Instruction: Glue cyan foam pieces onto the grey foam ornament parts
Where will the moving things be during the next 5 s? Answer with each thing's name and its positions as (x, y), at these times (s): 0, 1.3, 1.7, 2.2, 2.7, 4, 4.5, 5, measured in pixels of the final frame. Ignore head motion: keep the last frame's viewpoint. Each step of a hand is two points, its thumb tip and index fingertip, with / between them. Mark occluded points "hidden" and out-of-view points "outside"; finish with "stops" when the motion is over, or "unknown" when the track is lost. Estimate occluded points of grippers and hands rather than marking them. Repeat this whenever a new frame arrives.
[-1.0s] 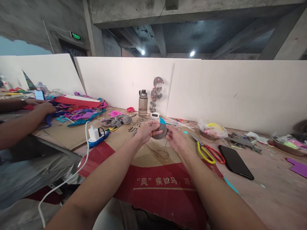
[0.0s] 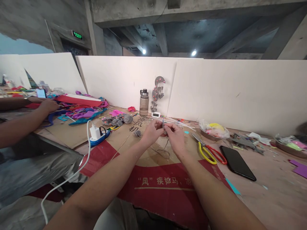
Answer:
grey yarn-wrapped crescent with cyan foam tip: (163, 127) (163, 126) (161, 126) (164, 127) (164, 127) (152, 120) stops
blue hot glue gun: hidden hidden hidden hidden hidden hidden (172, 117) (165, 121)
left hand: (167, 129)/(162, 125) (165, 123)/(159, 125) (161, 123)/(157, 124) (163, 124)/(159, 126) (165, 125)/(160, 126) (150, 117)/(148, 117) stops
right hand: (165, 126)/(163, 126) (165, 126)/(163, 127) (164, 127)/(163, 128) (169, 124)/(169, 125) (170, 124)/(169, 127) unknown

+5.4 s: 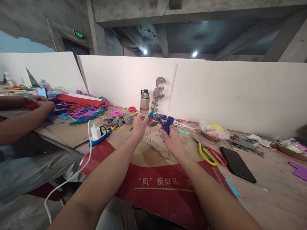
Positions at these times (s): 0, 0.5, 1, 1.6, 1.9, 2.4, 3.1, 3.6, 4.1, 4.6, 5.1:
grey yarn-wrapped crescent with cyan foam tip: (151, 119) (152, 120) (154, 120) (160, 123) (163, 127) (164, 128) (164, 128) (164, 129) (164, 132) (164, 129) (163, 129)
blue hot glue gun: (165, 121) (168, 120) (175, 133) (183, 137) stops
left hand: (149, 117)/(148, 118) (149, 116)/(148, 118) (152, 117)/(149, 118) (158, 124)/(157, 124) (162, 125)/(159, 125) (163, 126)/(160, 126) (164, 126)/(159, 127) (165, 125)/(160, 127) (164, 126)/(160, 127) (164, 128)/(165, 127) (166, 126)/(164, 126)
right hand: (161, 129)/(162, 125) (164, 127)/(165, 124) (175, 133)/(177, 134) (165, 125)/(166, 126) (168, 125)/(168, 126) (169, 125)/(166, 127) (168, 126)/(167, 129) (168, 125)/(167, 130) (166, 126)/(165, 129) (166, 127)/(164, 129) (167, 127)/(167, 128)

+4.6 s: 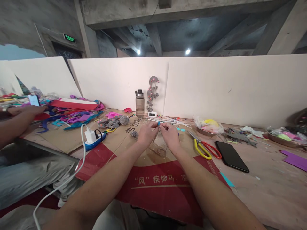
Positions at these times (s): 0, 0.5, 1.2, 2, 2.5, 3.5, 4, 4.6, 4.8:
grey yarn-wrapped crescent with cyan foam tip: (159, 128) (157, 128) (159, 128) (160, 127) (158, 126) (137, 118) (137, 116) (143, 119) (144, 119)
blue hot glue gun: (177, 134) (177, 134) (177, 134) (177, 134) (177, 134) (177, 134) (170, 134) (171, 118) (165, 115)
left hand: (158, 127)/(160, 126) (160, 124)/(158, 125) (159, 125)/(158, 126) (160, 124)/(159, 126) (158, 123)/(156, 124) (132, 113)/(131, 113) (131, 111)/(131, 110) (142, 115)/(141, 117) (144, 115)/(143, 117)
right hand: (160, 125)/(159, 127) (161, 125)/(161, 126) (163, 123)/(163, 126) (163, 122)/(163, 126) (163, 122)/(162, 125) (159, 140)/(163, 147) (171, 131)/(176, 136) (166, 125)/(169, 120) (160, 123)/(162, 120)

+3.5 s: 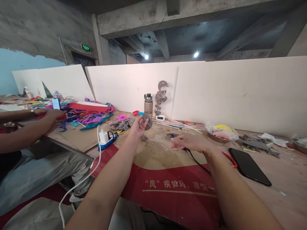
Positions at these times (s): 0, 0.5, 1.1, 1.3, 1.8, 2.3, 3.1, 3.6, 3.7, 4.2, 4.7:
grey yarn-wrapped crescent with cyan foam tip: (146, 121) (147, 119) (152, 122) (154, 122) (155, 123) (155, 123) (155, 122) (159, 123) (162, 123) (165, 125) (166, 128)
blue hot glue gun: (174, 136) (179, 139) (181, 122) (175, 119) (169, 122) (168, 123) (172, 122) (182, 134) (181, 137) (190, 140) (190, 140)
left hand: (142, 116)/(141, 116) (141, 115)/(142, 113) (152, 118)/(151, 121) (154, 118)/(153, 121) (157, 120)/(155, 123) (158, 120)/(155, 123) (156, 119)/(154, 122) (159, 121)/(157, 123) (161, 123)/(160, 124) (165, 125)/(165, 125) (166, 126)/(166, 127)
right hand: (170, 144)/(173, 151) (180, 136)/(185, 141) (176, 129)/(178, 124) (171, 127)/(172, 124) (168, 130)/(168, 124) (167, 131)/(168, 123) (170, 130)/(171, 122) (179, 134)/(186, 133) (179, 132)/(186, 132) (166, 129)/(170, 128) (171, 127)/(171, 130)

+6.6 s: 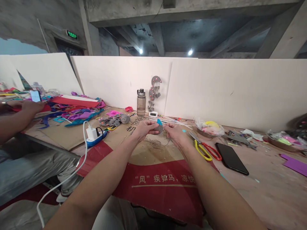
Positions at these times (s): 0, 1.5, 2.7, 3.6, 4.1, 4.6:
grey yarn-wrapped crescent with cyan foam tip: (159, 127) (158, 128) (161, 125) (159, 125) (145, 116) (148, 120)
blue hot glue gun: (177, 135) (177, 135) (177, 135) (177, 135) (177, 135) (170, 130)
right hand: (162, 125)/(163, 129) (161, 126)/(163, 130) (163, 124)/(163, 128) (158, 128)/(160, 128) (174, 129)/(177, 132) unknown

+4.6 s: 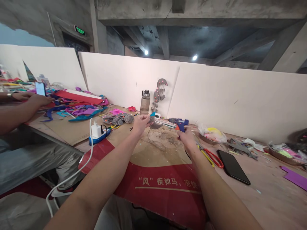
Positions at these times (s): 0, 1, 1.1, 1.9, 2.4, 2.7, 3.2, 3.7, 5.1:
grey yarn-wrapped crescent with cyan foam tip: (153, 121) (154, 122) (154, 122) (154, 122) (158, 123) (163, 125) (165, 127) (164, 128) (165, 131)
blue hot glue gun: (177, 134) (167, 122) (167, 122) (175, 122) (184, 140) (184, 140) (184, 140) hidden hidden
left hand: (152, 117)/(150, 119) (154, 118)/(152, 120) (153, 118)/(151, 120) (151, 117)/(150, 119) (157, 121)/(156, 122) (160, 125)/(161, 125) (166, 124)/(163, 126) stops

